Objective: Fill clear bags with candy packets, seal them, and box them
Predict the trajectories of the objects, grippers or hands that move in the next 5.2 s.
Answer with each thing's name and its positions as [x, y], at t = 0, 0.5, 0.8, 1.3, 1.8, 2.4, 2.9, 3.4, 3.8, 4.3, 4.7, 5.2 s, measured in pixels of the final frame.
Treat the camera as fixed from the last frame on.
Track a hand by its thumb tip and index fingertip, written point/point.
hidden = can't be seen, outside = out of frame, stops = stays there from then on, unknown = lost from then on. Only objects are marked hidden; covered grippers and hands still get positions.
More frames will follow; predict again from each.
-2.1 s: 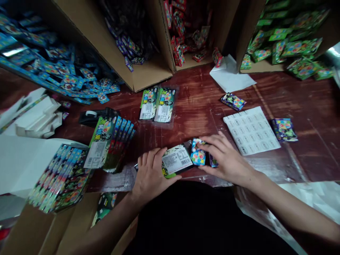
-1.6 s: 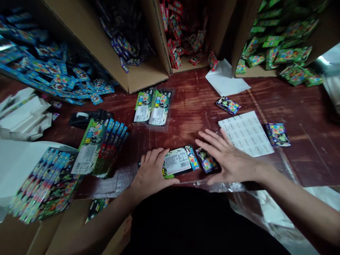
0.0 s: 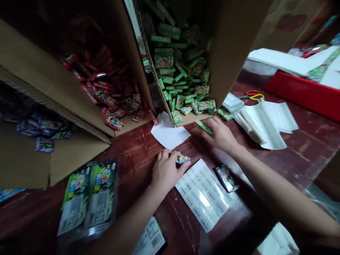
clear bag with green printed card: [149, 239] [149, 239] [149, 239] [149, 239] [149, 239] [149, 239] [149, 239] outside outside outside outside outside
green candy packet: [204, 127] [197, 146] [199, 145] outside [204, 253] outside outside [202, 254] outside outside hidden hidden
red candy packet: [152, 118] [155, 125] [156, 130] [159, 173] [176, 251] outside outside [185, 226] outside hidden hidden hidden
left hand: [187, 162]/[181, 153] [153, 122]/[158, 118] [155, 135]/[155, 130] [146, 181]/[158, 161] outside/[179, 252] outside outside outside/[141, 230] outside/[138, 254] outside/[137, 248] outside/[119, 243] [121, 253]/[114, 217]
right hand: [202, 131]/[201, 125] [205, 154]/[202, 129] [218, 158]/[208, 138] outside/[164, 225] outside/[200, 227] outside/[204, 254] outside outside/[183, 226] outside outside/[152, 239] outside/[142, 224] [148, 229]/[150, 208]

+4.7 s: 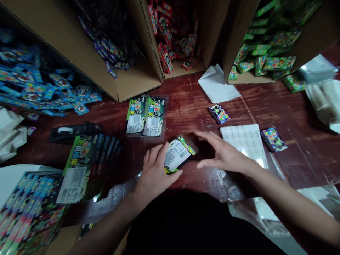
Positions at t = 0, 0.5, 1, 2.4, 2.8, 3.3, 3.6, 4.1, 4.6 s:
clear bag with green printed card: [174, 156] [185, 158] [185, 169] [203, 176] [199, 171] [197, 171] [191, 171] [171, 146] [167, 166]
blue candy packet: hidden hidden hidden hidden hidden hidden hidden [194, 112] [194, 102]
left hand: [181, 170]/[171, 142] [176, 145]/[170, 125] [174, 144]/[174, 138] [234, 149]/[233, 148] [224, 148]/[221, 142] [210, 151]/[206, 142] [199, 152]/[191, 143] [143, 159]/[133, 147] [163, 161]/[151, 141]
right hand: [196, 168]/[192, 136] [198, 138]/[198, 129] [196, 145]/[193, 138] [246, 124]/[244, 126] [252, 139]/[242, 122] [215, 144]/[212, 119] [203, 146]/[204, 122] [195, 144]/[207, 123] [185, 111]/[201, 85]

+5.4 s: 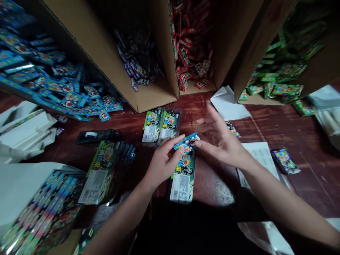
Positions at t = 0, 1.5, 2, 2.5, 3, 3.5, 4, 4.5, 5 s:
clear bag with green printed card: [184, 172] [181, 187] [179, 190] [179, 190] [179, 191] [173, 197] [170, 201] [168, 206] [169, 209]
blue candy packet: [186, 142] [182, 163] [179, 166] [177, 167] [176, 169] hidden hidden hidden hidden
left hand: [185, 149]/[185, 136] [181, 176]/[182, 162] [178, 183]/[178, 167] [176, 184]/[168, 161] [176, 185]/[168, 162] [171, 185]/[166, 167] [160, 177]/[159, 169] [162, 177]/[163, 176] [165, 182]/[165, 180]
right hand: [196, 145]/[203, 110] [190, 160]/[191, 126] [189, 165]/[185, 133] [189, 163]/[176, 136] [188, 162]/[170, 140] [182, 180]/[173, 151] [182, 179]/[191, 150] [173, 177]/[178, 145] [176, 186]/[176, 182]

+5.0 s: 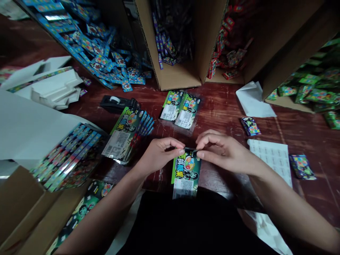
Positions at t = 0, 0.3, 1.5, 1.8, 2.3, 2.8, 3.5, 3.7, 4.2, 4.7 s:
clear bag with green printed card: [186, 174] [186, 175] [126, 136] [144, 177] hidden hidden hidden hidden hidden hidden
stack of filled candy bags: [127, 134] [127, 134] [133, 139] [146, 178] [147, 175] [145, 167] [152, 160] [145, 170] outside outside
green display box with white-lined lid: [68, 156] [68, 156] [68, 156] [68, 156] [68, 156] [68, 156] [68, 156] [68, 156] [59, 157] [50, 159]
left hand: [184, 152]/[184, 151] [186, 152]/[186, 150] [109, 150]/[116, 153] [121, 182]/[135, 179] [98, 175]/[134, 177] [137, 189]/[95, 162] [144, 187]/[115, 152] [155, 199]/[119, 157] unknown
right hand: [199, 154]/[198, 151] [193, 152]/[192, 147] [133, 118]/[131, 119] [160, 155]/[147, 137] [131, 162]/[140, 157] [139, 149]/[140, 152] [181, 152]/[177, 132] [156, 182]/[130, 149] unknown

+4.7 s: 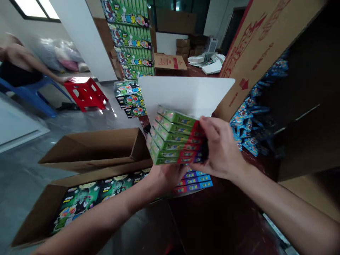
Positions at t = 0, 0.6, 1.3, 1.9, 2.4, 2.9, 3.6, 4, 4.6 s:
stack of filled candy bags: [177, 138] [171, 145] [173, 148] [179, 146] [189, 158] [193, 169] hidden hidden hidden
green display box with white-lined lid: [189, 176] [189, 176] [189, 176] [189, 176] [192, 178] [199, 193] [200, 187] [200, 183] [200, 173]
left hand: [188, 164]/[185, 158] [158, 168]/[156, 156] unknown
right hand: [189, 159]/[201, 118] [183, 157]/[171, 133] [184, 161]/[172, 136] [179, 156]/[180, 140] [223, 172]/[209, 165] [215, 182]/[209, 163] [229, 204]/[215, 193] [229, 207]/[224, 188] [240, 159]/[236, 165]

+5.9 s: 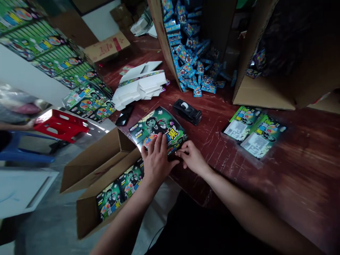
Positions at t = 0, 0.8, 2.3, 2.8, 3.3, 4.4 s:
green display box with white-lined lid: [158, 132] [156, 133] hidden [51, 81] stops
flat unfolded display box: [140, 76] [140, 76] [140, 76] [133, 84] [130, 66] [214, 165]
left hand: [176, 157]/[166, 136] [153, 144]/[144, 137] unknown
right hand: [176, 153]/[182, 150] [179, 147]/[189, 138] unknown

